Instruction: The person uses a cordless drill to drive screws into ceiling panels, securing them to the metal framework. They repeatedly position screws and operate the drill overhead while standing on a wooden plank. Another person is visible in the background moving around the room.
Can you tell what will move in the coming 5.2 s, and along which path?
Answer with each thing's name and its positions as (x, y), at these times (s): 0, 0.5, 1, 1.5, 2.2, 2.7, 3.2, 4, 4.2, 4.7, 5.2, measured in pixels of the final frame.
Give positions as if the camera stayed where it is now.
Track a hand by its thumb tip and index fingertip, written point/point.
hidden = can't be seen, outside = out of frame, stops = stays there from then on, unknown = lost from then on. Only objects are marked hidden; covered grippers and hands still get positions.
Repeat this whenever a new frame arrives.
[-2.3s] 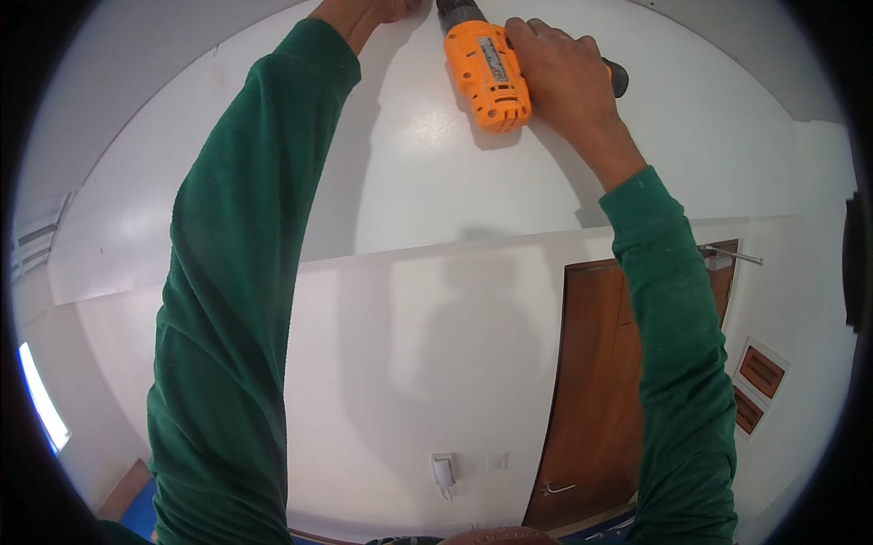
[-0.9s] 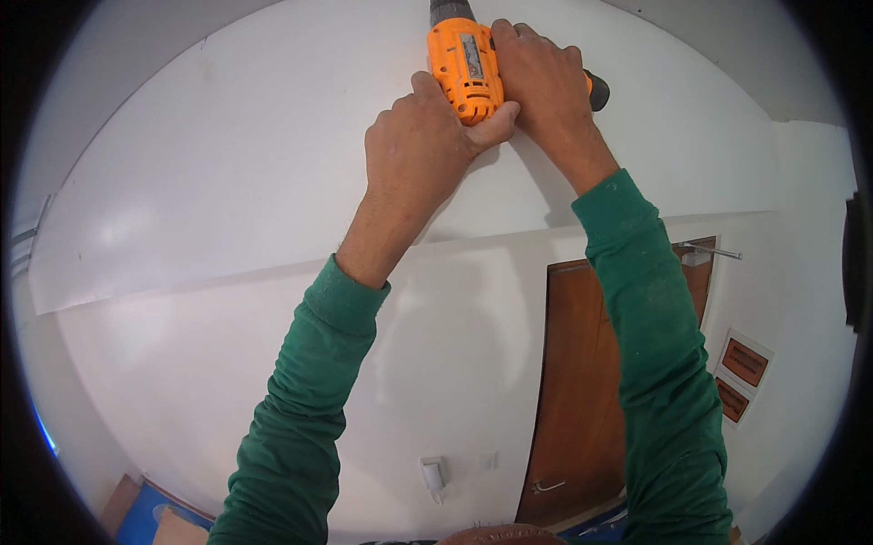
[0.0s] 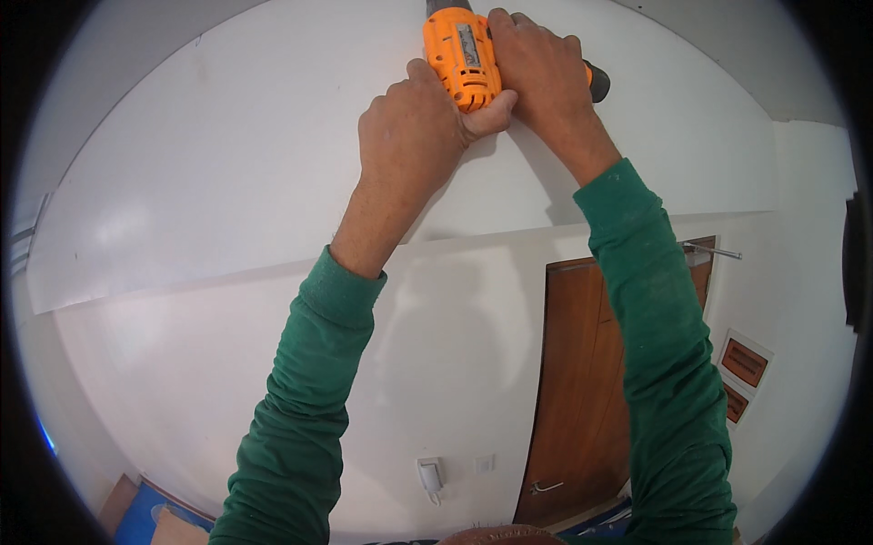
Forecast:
orange cordless drill: (460, 52) (457, 51) (456, 52) (454, 50) (452, 47) (449, 46) (448, 46) stops
left hand: (521, 114)/(433, 106) (521, 114)/(430, 108) (518, 115)/(427, 108) (516, 112)/(426, 106) (510, 107)/(423, 97) (506, 105)/(422, 97) (504, 105)/(422, 95) (503, 100)/(422, 94) stops
right hand: (496, 65)/(502, 35) (494, 66)/(501, 36) (490, 65)/(505, 45) (488, 65)/(502, 44) (485, 59)/(501, 41) (478, 57)/(497, 40) (478, 58)/(495, 39) (479, 52)/(496, 35) stops

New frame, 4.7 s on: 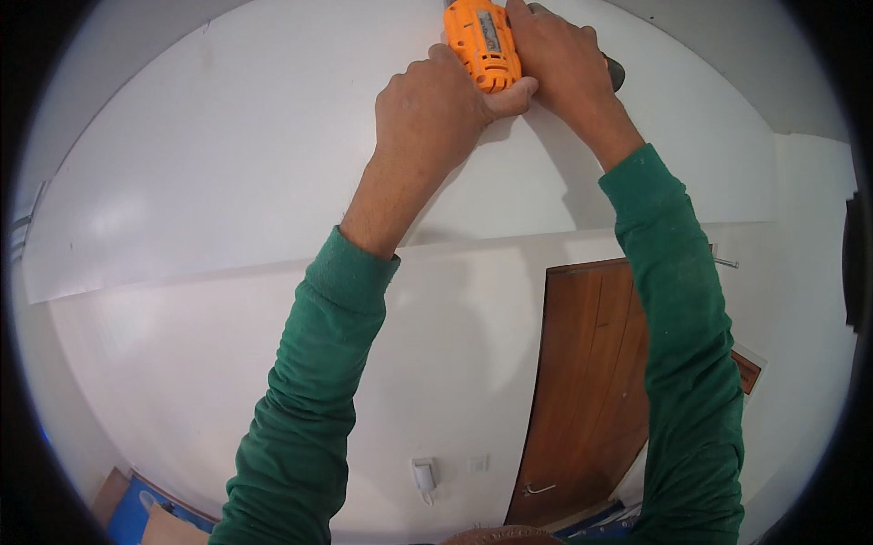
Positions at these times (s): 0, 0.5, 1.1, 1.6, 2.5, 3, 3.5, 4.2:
orange cordless drill: (482, 38) (481, 36) (476, 40) (646, 372) (637, 521) outside outside (640, 531)
left hand: (531, 102)/(450, 90) (530, 101)/(450, 88) (525, 107)/(444, 95) (485, 496)/(485, 507) (541, 491)/(536, 502) (566, 508)/(561, 519) (638, 442)/(628, 462) (691, 324)/(696, 356)
right hand: (511, 53)/(524, 37) (509, 51)/(526, 33) (509, 50)/(519, 30) (585, 380)/(609, 352) (605, 503)/(616, 502) (603, 528)/(617, 524) outside/(643, 536) (616, 501)/(639, 497)

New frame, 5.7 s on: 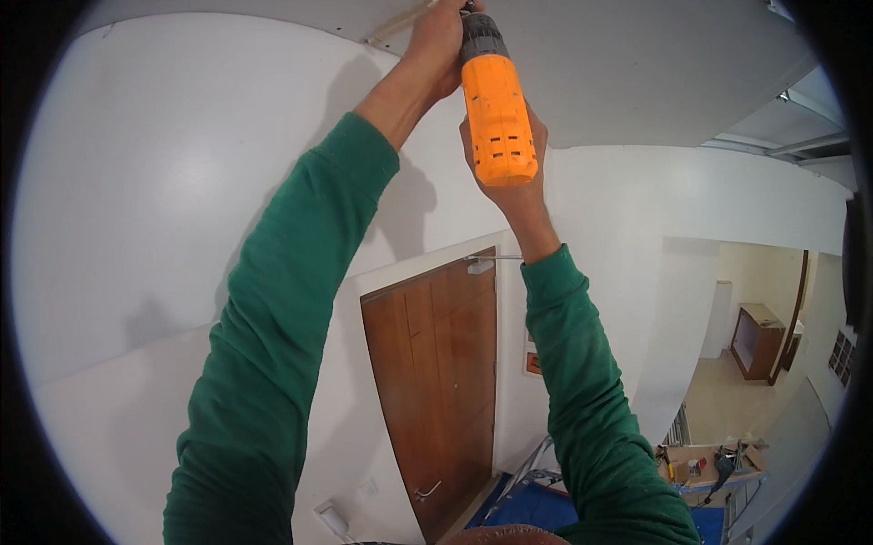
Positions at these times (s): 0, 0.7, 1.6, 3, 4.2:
orange cordless drill: (494, 98) (495, 97) (477, 83) (480, 75) (483, 77)
left hand: (469, 0)/(483, 12) (473, 27)/(450, 56) (518, 164)/(441, 127) (523, 156)/(444, 122) (528, 153)/(448, 122)
right hand: (463, 122)/(478, 102) (460, 118)/(475, 97) (444, 123)/(477, 87) (443, 109)/(482, 85) (464, 104)/(494, 83)

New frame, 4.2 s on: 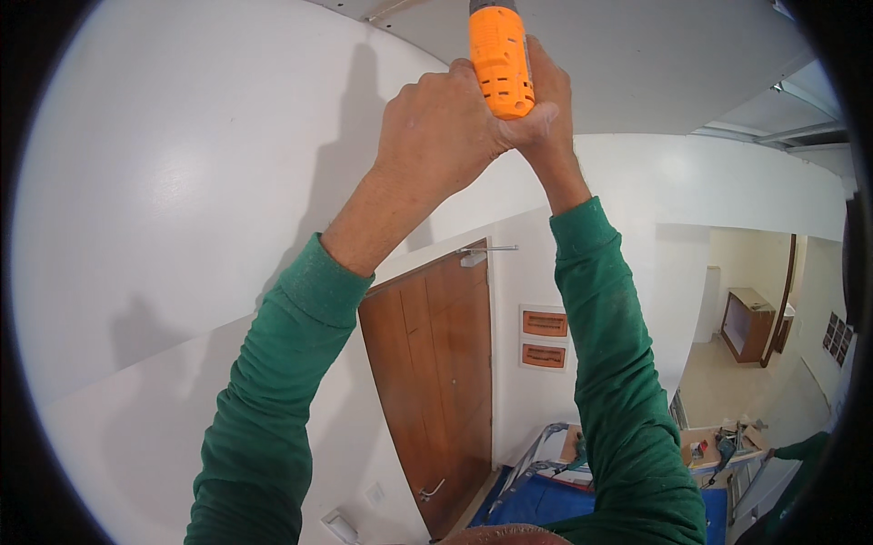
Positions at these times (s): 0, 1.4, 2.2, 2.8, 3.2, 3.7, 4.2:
orange cordless drill: (501, 52) (640, 457) (712, 478) (698, 488) (669, 542) outside outside
handful of black screws: hidden hidden hidden hidden hidden (582, 524) (613, 503)
left hand: (555, 130)/(461, 99) outside (441, 4)/(443, 22) (627, 258)/(618, 249) (543, 521)/(540, 527) (601, 512)/(598, 521) (630, 485)/(626, 498)
right hand: (477, 81)/(508, 59) (646, 452)/(624, 450) (689, 484)/(695, 482) (671, 498)/(684, 484) outside/(648, 541) (620, 542)/(636, 540) outside

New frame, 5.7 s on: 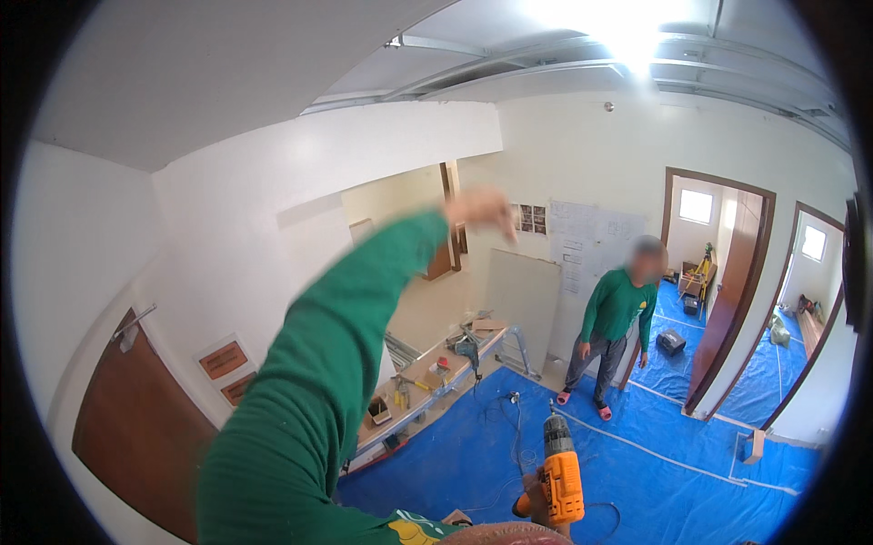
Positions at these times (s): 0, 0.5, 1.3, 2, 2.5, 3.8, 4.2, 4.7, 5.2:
orange cordless drill: (562, 476) (532, 462) (403, 466) (431, 447) (394, 451) (410, 430) (399, 467) (413, 469) (397, 484)
handful of black screws: hidden (425, 431) hidden hidden hidden (345, 481) (349, 469) (370, 456) (361, 484)
left hand: (500, 230)/(498, 225) (427, 417)/(437, 416) (370, 456)/(389, 448) (404, 451)/(417, 451) (369, 423)/(378, 429) (342, 465)/(347, 468) (347, 456)/(352, 459) (371, 443)/(376, 445) (368, 469)/(371, 477)
right hand: (529, 480)/(542, 470) (493, 464)/(498, 460) (384, 475)/(393, 462) (410, 458)/(415, 444) (394, 459)/(399, 441) (394, 444)/(397, 433) (389, 478)/(393, 463) (408, 480)/(419, 472) (389, 496)/(402, 486)

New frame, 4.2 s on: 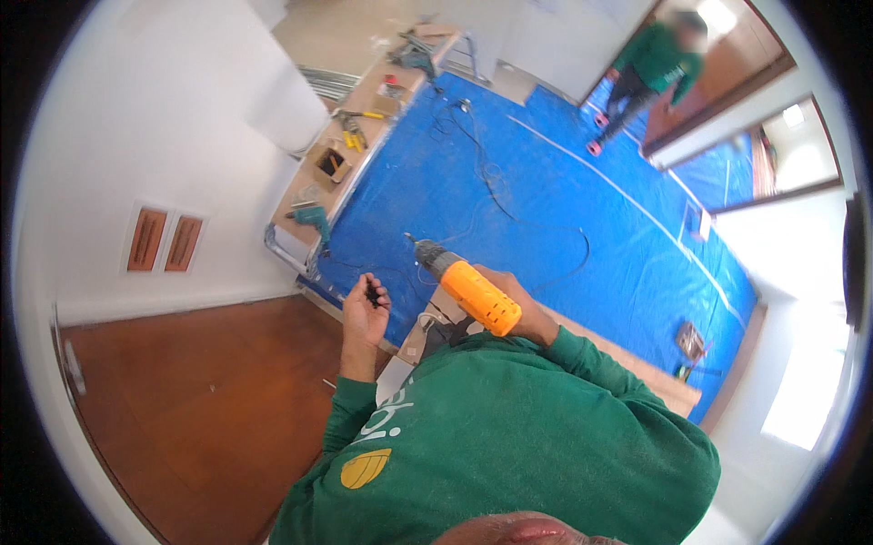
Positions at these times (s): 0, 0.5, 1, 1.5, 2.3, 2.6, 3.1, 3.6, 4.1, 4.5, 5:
orange cordless drill: (471, 290) (487, 285) (478, 319) (443, 331) (459, 276) (455, 262) (387, 234) outside outside hidden hidden
handful of black screws: (371, 294) (391, 265) (388, 302) (377, 278) (396, 229) (379, 197) hidden hidden hidden hidden hidden
left hand: (360, 277)/(367, 278) (384, 244)/(393, 245) (388, 277)/(395, 287) (376, 256)/(385, 263) (388, 196)/(398, 200) (369, 167)/(381, 175) (290, 109)/(316, 121) unknown
right hand: (465, 314)/(458, 286) (489, 306)/(494, 286) (477, 341)/(483, 317) (445, 353)/(453, 330) (446, 300)/(446, 264) (436, 286)/(440, 253) (397, 247)/(396, 211) outside outside unknown

